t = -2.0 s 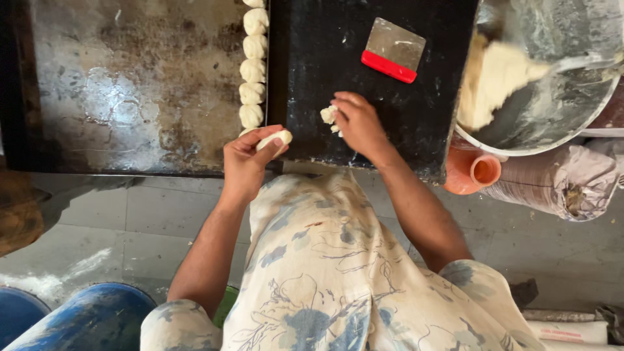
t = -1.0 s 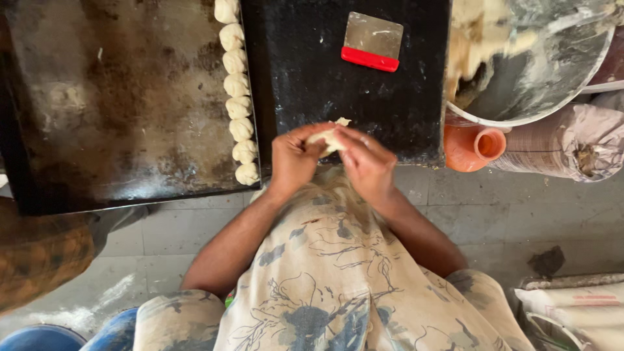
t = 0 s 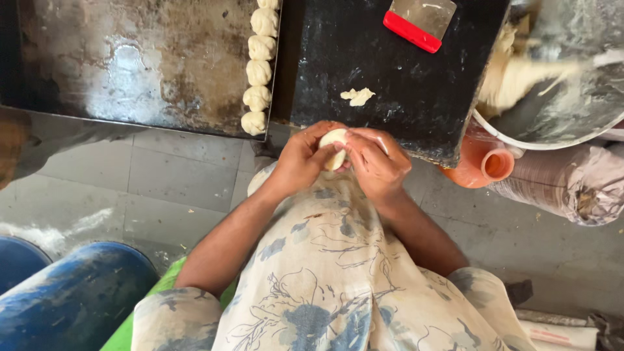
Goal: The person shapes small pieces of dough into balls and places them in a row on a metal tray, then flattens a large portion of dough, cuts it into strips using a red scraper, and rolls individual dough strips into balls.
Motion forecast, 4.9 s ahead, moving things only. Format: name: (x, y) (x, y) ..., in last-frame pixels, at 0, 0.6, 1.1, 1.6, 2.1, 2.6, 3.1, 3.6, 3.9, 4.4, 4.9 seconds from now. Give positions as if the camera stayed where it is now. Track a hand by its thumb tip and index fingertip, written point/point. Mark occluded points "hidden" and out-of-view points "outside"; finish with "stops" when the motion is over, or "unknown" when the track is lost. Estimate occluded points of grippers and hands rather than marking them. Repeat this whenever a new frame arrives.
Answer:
small dough ball: (333, 148) (315, 131) (321, 155) (266, 126) (213, 110) stops
small dough scrap: (357, 97) (357, 97) (357, 97) (357, 97) (337, 108) (323, 117) (193, 11) outside outside hidden hidden
red-handled dough scraper: (419, 23) (419, 23) (419, 23) (419, 23) (419, 23) (419, 23) (419, 23) (419, 23) (419, 23) outside (442, 76)
left hand: (339, 144)/(349, 133) (320, 128)/(329, 117) (317, 166)/(341, 140) (241, 107)/(240, 80) (266, 116)/(264, 95) (318, 129)/(324, 112) (206, 3)/(212, 3) outside outside (267, 64)/outside (268, 61)/(268, 3)
right hand: (344, 137)/(348, 131) (318, 160)/(322, 150) (326, 159)/(327, 106) (269, 127)/(254, 116) (368, 107)/(369, 94) (334, 129)/(334, 123) (316, 115)/(316, 102) (295, 107)/(300, 94) (297, 110)/(303, 99) (378, 42)/(383, 13) (429, 99)/(442, 89)

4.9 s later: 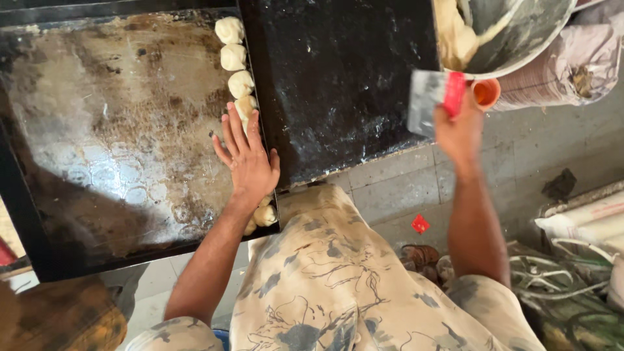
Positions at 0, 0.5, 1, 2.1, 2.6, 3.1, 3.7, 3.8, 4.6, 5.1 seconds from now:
red-handled dough scraper: (437, 101) (377, 119) (348, 116) outside outside hidden hidden hidden hidden hidden
left hand: (272, 152)/(251, 111) (286, 116)/(246, 85) (272, 121)/(228, 94) (264, 122)/(229, 118) (268, 133)/(234, 133) (281, 121)/(252, 109) (285, 126)/(262, 106) (280, 134)/(252, 117) (275, 173)/(249, 163) (274, 186)/(251, 180)
right hand: (433, 108)/(442, 93) (375, 129)/(389, 104) (345, 123)/(341, 95) outside unknown

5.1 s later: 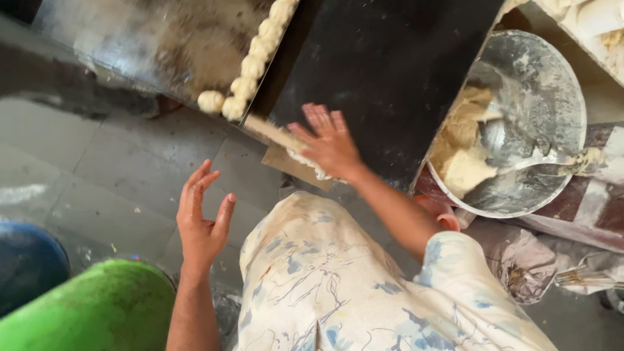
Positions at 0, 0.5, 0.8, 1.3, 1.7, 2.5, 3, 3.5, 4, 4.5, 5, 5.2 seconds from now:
large portion of dough: hidden hidden outside outside outside (203, 91) (281, 139) (350, 188) (459, 180) (592, 42) (546, 26) (527, 30)
left hand: (230, 195)/(215, 174) (211, 224)/(198, 207) (193, 207)/(189, 185) (176, 205)/(175, 179) (146, 141)/(124, 113) (207, 101)/(188, 67) (268, 155)/(284, 111) (347, 163)/(348, 158) (429, 156)/(427, 146) (451, 53)/(476, 50) (469, 53)/(483, 24) (455, 76)/(469, 48)
right hand: (303, 149)/(297, 120) (387, 134)/(420, 123) (323, 178)/(335, 162) (284, 211)/(289, 201) (289, 145)/(287, 135) (251, 76)/(228, 69) (302, 127)/(282, 114) (344, 210)/(339, 190) (429, 200)/(425, 180) (521, 104)/(505, 94) (469, 57)/(485, 32) (451, 76)/(466, 56)

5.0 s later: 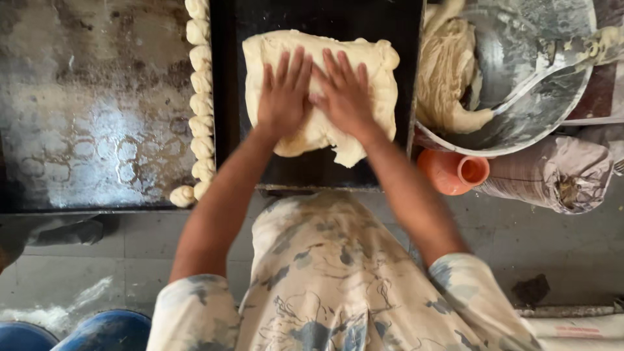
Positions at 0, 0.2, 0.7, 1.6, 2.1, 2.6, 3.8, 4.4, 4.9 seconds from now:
large portion of dough: (320, 95) (319, 99) (314, 83) (321, 92) (313, 103) (313, 97) (305, 85) (304, 92) (303, 94)
left hand: (312, 90)/(310, 53) (314, 117)/(314, 79) (308, 109)/(312, 68) (245, 138)/(239, 120) (279, 159)/(293, 136) (277, 148)/(289, 122) (272, 157)/(271, 121) (284, 114)/(265, 70) (287, 116)/(271, 68)
right hand: (314, 96)/(316, 60) (312, 116)/(321, 84) (317, 87)/(322, 52) (267, 105)/(269, 77) (334, 174)/(331, 133) (345, 147)/(337, 119) (234, 66)/(234, 47) (309, 107)/(319, 78) (308, 109)/(312, 73)

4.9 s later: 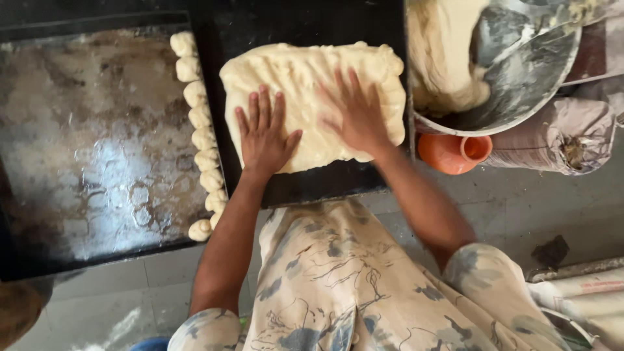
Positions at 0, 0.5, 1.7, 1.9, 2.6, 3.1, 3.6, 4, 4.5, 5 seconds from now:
red-handled dough scraper: hidden hidden outside outside outside (339, 98) (320, 196) (342, 175) (313, 85) (308, 72)
large portion of dough: (312, 105) (315, 110) (337, 105) stops
left hand: (300, 129)/(277, 87) (352, 170)/(348, 121) (304, 108)/(280, 67) (303, 109)/(279, 69) (307, 104)/(284, 64) (310, 140)/(300, 111) (272, 161)/(270, 143) (276, 166)/(273, 150) (295, 150)/(289, 127) (296, 149)/(288, 127)
right hand: (319, 120)/(317, 84) (364, 105)/(362, 83) outside outside outside (340, 114)/(334, 122) (329, 199)/(321, 192) (349, 182)/(349, 174) (315, 74)/(331, 41) (306, 60)/(310, 41)

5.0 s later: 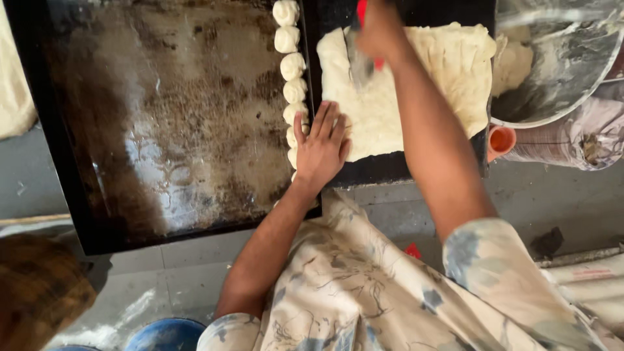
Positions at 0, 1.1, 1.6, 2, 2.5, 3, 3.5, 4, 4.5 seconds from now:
red-handled dough scraper: (362, 49) (367, 125) (378, 33) (384, 80) (385, 136) (406, 93) (409, 91) (441, 51) (439, 103)
left hand: (347, 137)/(342, 112) (345, 137)/(338, 111) (353, 160)/(356, 131) (355, 160)/(357, 129) (363, 161)/(355, 134) stops
right hand: (362, 35)/(369, 13) (364, 121)/(378, 98) (381, 25)/(388, 4) (384, 81)/(393, 55) (391, 129)/(403, 104) (410, 72)/(423, 45) (409, 106)/(426, 81) (452, 41)/(470, 16) (436, 92)/(451, 68)

